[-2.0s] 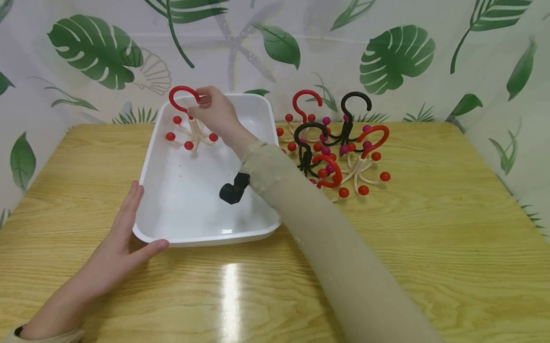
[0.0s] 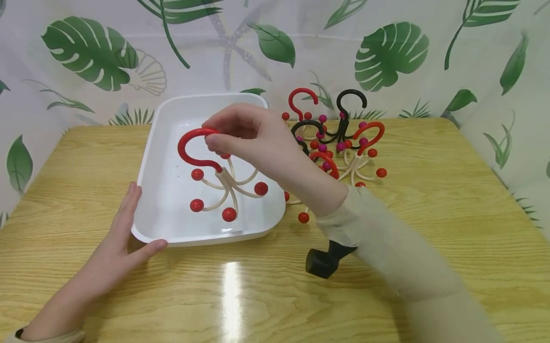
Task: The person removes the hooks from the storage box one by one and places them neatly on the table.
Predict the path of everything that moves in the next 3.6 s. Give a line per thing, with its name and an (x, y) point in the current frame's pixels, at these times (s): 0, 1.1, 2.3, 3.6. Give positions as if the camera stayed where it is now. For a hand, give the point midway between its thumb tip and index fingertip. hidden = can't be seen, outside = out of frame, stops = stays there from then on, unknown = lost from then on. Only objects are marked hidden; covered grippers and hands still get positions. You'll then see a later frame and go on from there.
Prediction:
red and cream multi-prong hook: (225, 177) (346, 204) (376, 191) (365, 194)
right hand: (221, 139) (371, 158) (390, 159) (395, 153)

